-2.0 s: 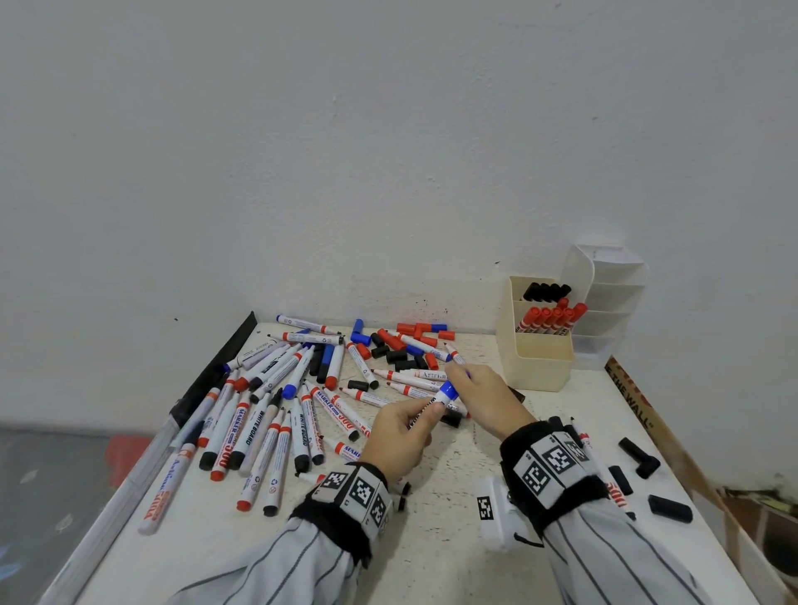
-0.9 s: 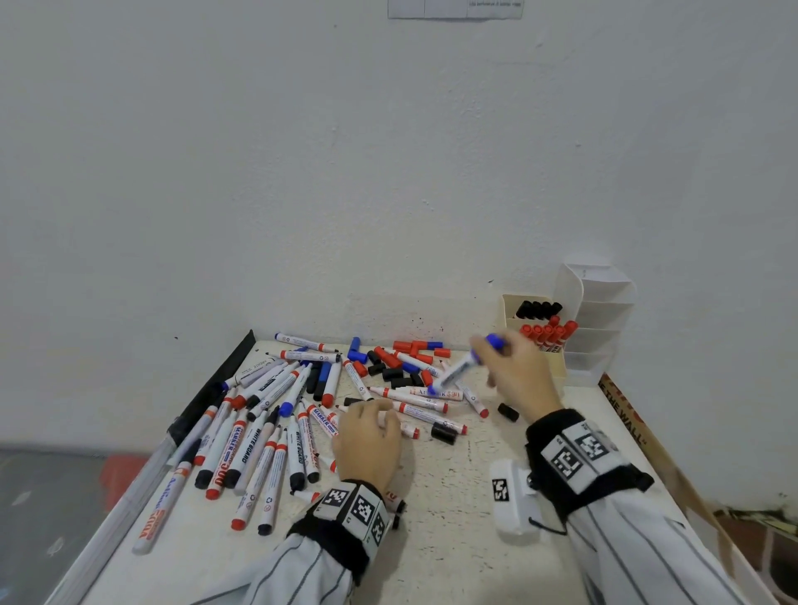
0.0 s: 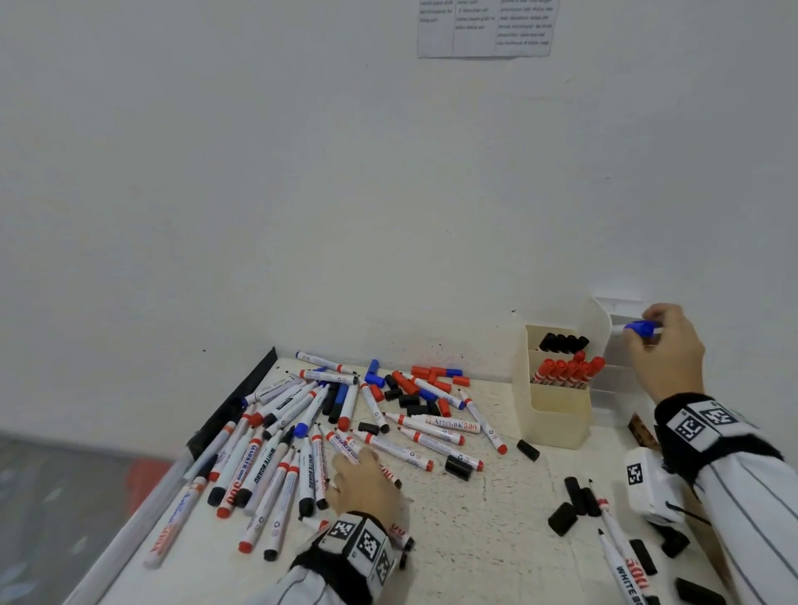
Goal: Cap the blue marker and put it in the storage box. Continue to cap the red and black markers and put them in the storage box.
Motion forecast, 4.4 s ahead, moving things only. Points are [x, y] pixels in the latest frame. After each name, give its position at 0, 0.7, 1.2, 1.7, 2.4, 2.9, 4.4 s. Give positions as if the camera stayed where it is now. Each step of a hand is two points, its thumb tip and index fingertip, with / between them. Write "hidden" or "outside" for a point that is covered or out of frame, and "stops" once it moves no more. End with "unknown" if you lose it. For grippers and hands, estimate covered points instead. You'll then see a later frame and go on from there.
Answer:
blue-capped white marker: [637, 328] [619, 330] stops
black marker with red band: [375, 464] [375, 464] [375, 464] [375, 464] [422, 494] [443, 459] [467, 463]
slim black cap: hidden hidden hidden hidden hidden [556, 493] [508, 429]
uncapped marker with red band and blue label: hidden hidden hidden [366, 530] [402, 490] stops
left hand: [388, 481]/[373, 452] [378, 478]/[365, 452] [369, 457]/[333, 439] [323, 445]/[316, 445] [420, 505]/[439, 502] [432, 470]/[435, 462] [446, 475]/[454, 468]
right hand: [636, 332]/[644, 317] [559, 353]/[547, 349] [428, 524]/[433, 515] [382, 539]/[392, 516] [562, 525]/[558, 509] [558, 499]/[539, 483] [512, 439]/[495, 421]

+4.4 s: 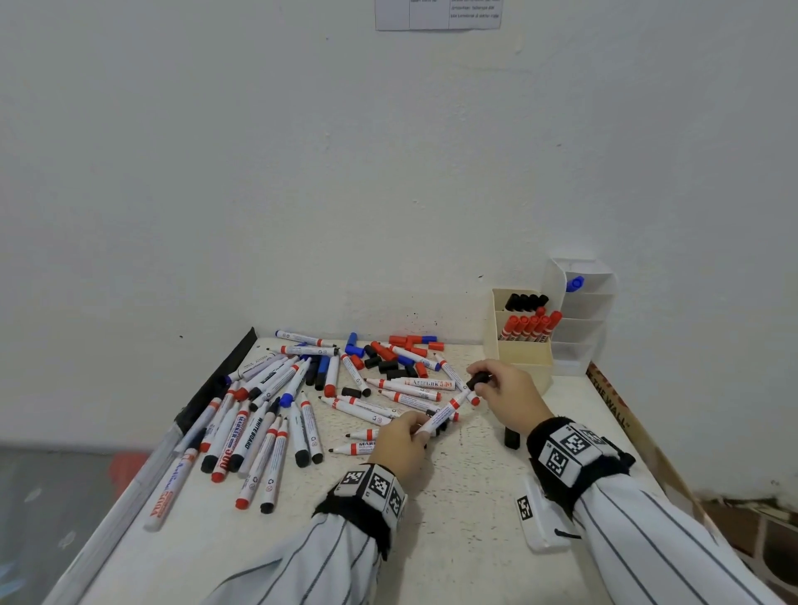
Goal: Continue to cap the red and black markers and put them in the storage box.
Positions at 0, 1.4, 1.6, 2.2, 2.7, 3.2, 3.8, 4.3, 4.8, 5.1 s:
black marker with red band: [444, 413] [458, 399] [481, 361] [523, 277] [506, 294] [498, 301] stops
slim black cap: [479, 379] [489, 371] [517, 345] [547, 265] [515, 284] [499, 299] stops
black marker with red band: hidden hidden hidden [414, 399] [395, 413] [377, 387] [391, 405] [390, 420] [392, 426] [424, 435]
wide black cap: [511, 437] [511, 437] [511, 437] [511, 437] [511, 437] [511, 437] [504, 425] [498, 417] [481, 414] [481, 414]
left hand: [425, 424]/[432, 418] [453, 512]/[425, 431] [443, 505]/[433, 475] [387, 373]/[395, 369] [356, 422]/[390, 411] [362, 405]/[380, 403] [389, 427]/[403, 421] [393, 435]/[394, 433] [389, 446]/[399, 443] [419, 453]/[430, 449]
right hand: [482, 387]/[467, 373] [486, 347]/[497, 376] [517, 324]/[521, 355] [540, 263]/[540, 258] [516, 279]/[513, 278] [505, 299]/[501, 296] [505, 433]/[505, 417] [496, 418]/[492, 420] [531, 424]/[535, 415] [624, 516]/[616, 468]

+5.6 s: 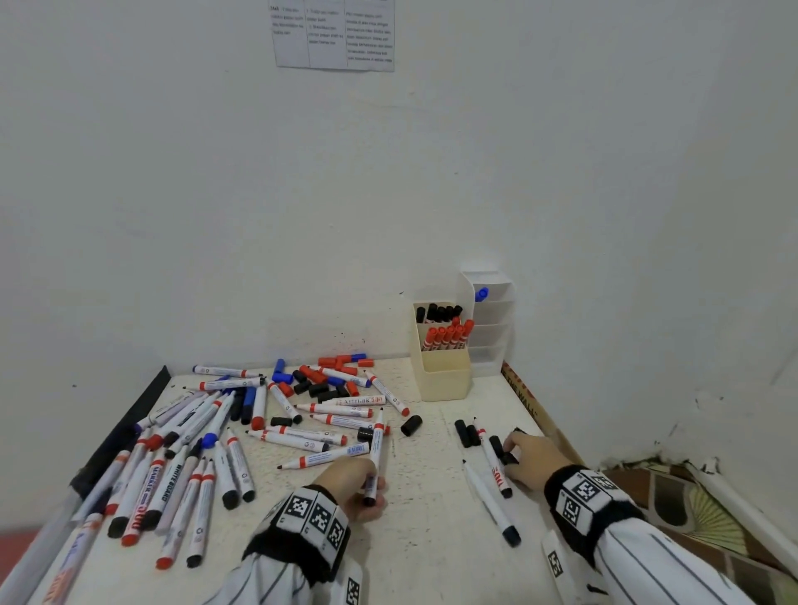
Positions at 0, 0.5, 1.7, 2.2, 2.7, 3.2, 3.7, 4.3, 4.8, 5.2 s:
black marker with red band: [375, 458] [374, 464] [377, 441] [377, 442] [381, 441] [393, 441] [397, 441] [396, 443] [404, 437] [402, 434]
slim black cap: hidden hidden hidden hidden [479, 429] [453, 411] [431, 421] [422, 426] [428, 415] [416, 415]
left hand: [374, 482]/[375, 478] [369, 484]/[374, 479] [363, 450]/[374, 451] [369, 446]/[374, 438] [373, 448]/[375, 445] [379, 450]/[383, 442] [382, 450]/[387, 440] [379, 448]/[388, 439] [401, 445]/[402, 462] [392, 438]/[402, 462]
right hand: [507, 463]/[504, 450] [475, 439]/[485, 444] [465, 414]/[458, 401] [480, 417]/[473, 392] [480, 427]/[476, 413] [459, 400]/[451, 404] [439, 416]/[424, 413] [428, 419]/[414, 417] [427, 389]/[442, 421] [411, 389]/[419, 422]

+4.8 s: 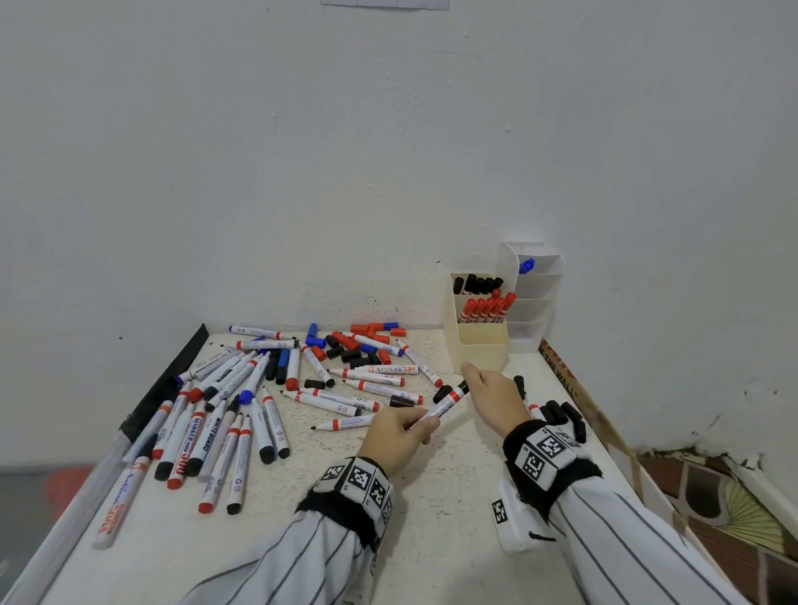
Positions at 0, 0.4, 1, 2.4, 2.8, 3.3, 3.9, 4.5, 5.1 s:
black marker with red band: [440, 408] [438, 404] [474, 404] [485, 255] [466, 264] hidden hidden hidden hidden
slim black cap: [465, 387] [453, 386] [501, 376] [507, 241] [473, 253] hidden hidden hidden hidden
thick black whiteboard marker: [513, 425] [513, 425] [513, 425] [466, 405] [436, 361] [425, 351] [460, 399] [452, 415] [453, 415]
wide black cap: hidden hidden hidden hidden hidden hidden hidden [553, 409] [561, 384]
left hand: [436, 415]/[437, 432] [428, 408]/[437, 432] [447, 425]/[448, 416] [478, 413]/[465, 412] [467, 383]/[448, 384] [429, 388]/[440, 377] [457, 422]/[452, 397] [440, 424]/[439, 405] [443, 428]/[445, 408]
right hand: [465, 361]/[480, 394] [449, 359]/[456, 393] [500, 353]/[502, 383] [500, 241]/[498, 236] [471, 255]/[472, 250] [462, 283]/[456, 276] [567, 354]/[570, 362] [555, 408]/[540, 384] [555, 395]/[558, 379]

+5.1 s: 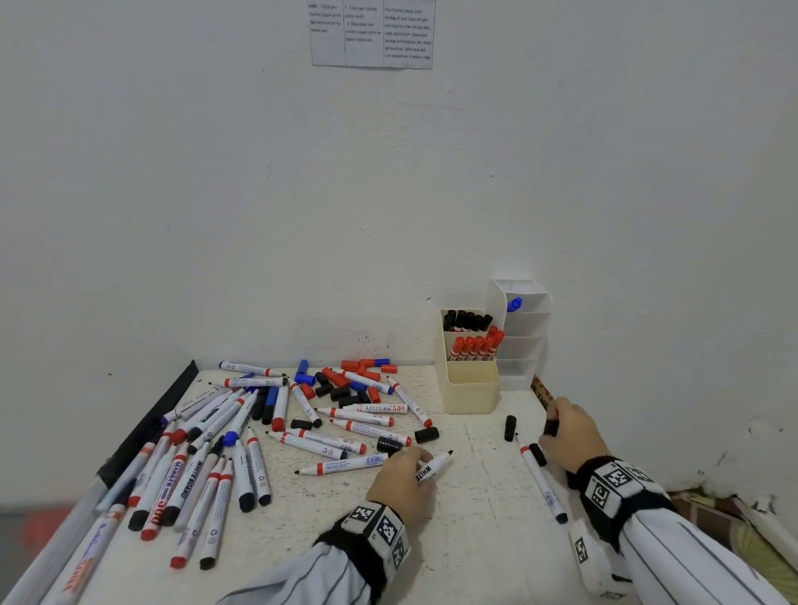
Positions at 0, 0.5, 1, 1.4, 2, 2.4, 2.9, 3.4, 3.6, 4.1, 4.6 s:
thick black whiteboard marker: [431, 468] [437, 463] [442, 460] [434, 459] [414, 446] [408, 448] [415, 441] [415, 446] [416, 446] [404, 460] [419, 427]
wide black cap: [551, 427] [476, 438] [469, 444] [452, 449] [438, 433] [429, 436] [427, 430] [426, 439] [426, 438] [420, 439] [428, 417]
left hand: [430, 473]/[433, 452] [436, 467]/[440, 442] [439, 465]/[442, 442] [439, 462]/[431, 440] [421, 442]/[419, 425] [413, 444]/[418, 435] [411, 432]/[420, 455] [412, 438]/[417, 466] [412, 435]/[417, 467] [407, 434]/[414, 470] [421, 419]/[428, 445]
right hand: [546, 438]/[548, 421] [486, 445]/[480, 431] [477, 451]/[474, 437] [455, 441]/[453, 437] [434, 400]/[442, 441] [424, 404]/[430, 444] [426, 403]/[431, 431] [428, 409]/[429, 439] [429, 409]/[431, 440] [424, 416]/[426, 442] [427, 395]/[432, 420]

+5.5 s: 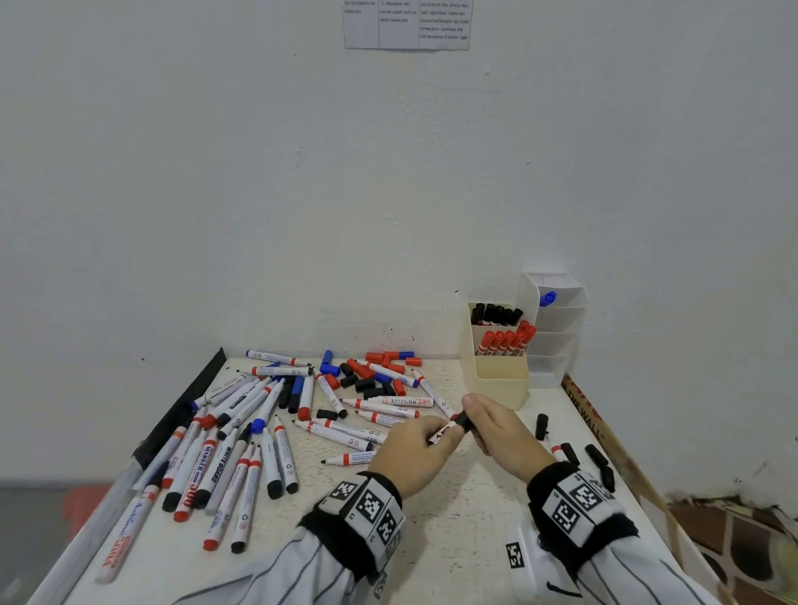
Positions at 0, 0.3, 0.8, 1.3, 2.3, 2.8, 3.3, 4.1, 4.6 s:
thick black whiteboard marker: [446, 430] [449, 438] [453, 446] [454, 446] [455, 448] [456, 447] [562, 341] [559, 324] [559, 326]
wide black cap: [465, 419] [469, 430] [474, 438] [471, 437] [467, 440] [467, 439] [593, 329] [570, 327] [564, 325]
left hand: [460, 421]/[459, 446] [445, 438]/[449, 452] [456, 443]/[457, 433] [459, 447]/[449, 438] [464, 449]/[446, 452] [468, 449]/[449, 449] [408, 453]/[396, 433] [411, 454]/[399, 455] [378, 463]/[362, 422]
right hand: [463, 395]/[466, 424] [466, 402]/[477, 436] [478, 407]/[480, 444] [474, 409]/[478, 443] [466, 410]/[475, 441] [463, 409]/[471, 446] [581, 318]/[584, 320] [575, 339]/[565, 333] [512, 350]/[505, 351]

